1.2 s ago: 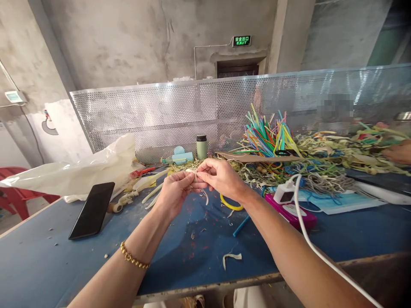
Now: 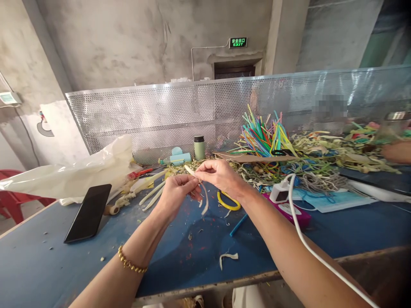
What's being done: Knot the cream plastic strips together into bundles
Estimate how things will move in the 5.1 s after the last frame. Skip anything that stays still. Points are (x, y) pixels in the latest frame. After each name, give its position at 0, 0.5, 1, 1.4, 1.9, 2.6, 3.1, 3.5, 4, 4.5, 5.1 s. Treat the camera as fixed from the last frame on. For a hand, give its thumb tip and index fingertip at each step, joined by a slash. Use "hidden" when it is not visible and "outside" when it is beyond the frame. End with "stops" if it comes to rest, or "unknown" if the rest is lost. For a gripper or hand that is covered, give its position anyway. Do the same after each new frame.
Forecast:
cream plastic strips: (201, 186) (201, 186) (201, 187) (202, 188) (200, 188) (196, 188) (195, 185) (192, 182) (190, 188) (191, 180) (188, 181)
left hand: (201, 179)/(201, 189) (200, 178)/(200, 185) (199, 177)/(197, 185) (198, 178)/(198, 185) (197, 177)/(199, 182) (199, 178)/(196, 179) (199, 179)/(196, 183) (193, 173)/(190, 177) stops
right hand: (194, 175)/(195, 178) (195, 170)/(194, 174) (197, 174)/(197, 178) (196, 172)/(197, 176) (198, 173)/(198, 177) (197, 175)/(198, 180) (196, 174)/(198, 178) (196, 168)/(201, 174) (187, 180)/(196, 188) (196, 168)/(197, 175) (193, 175)/(198, 182)

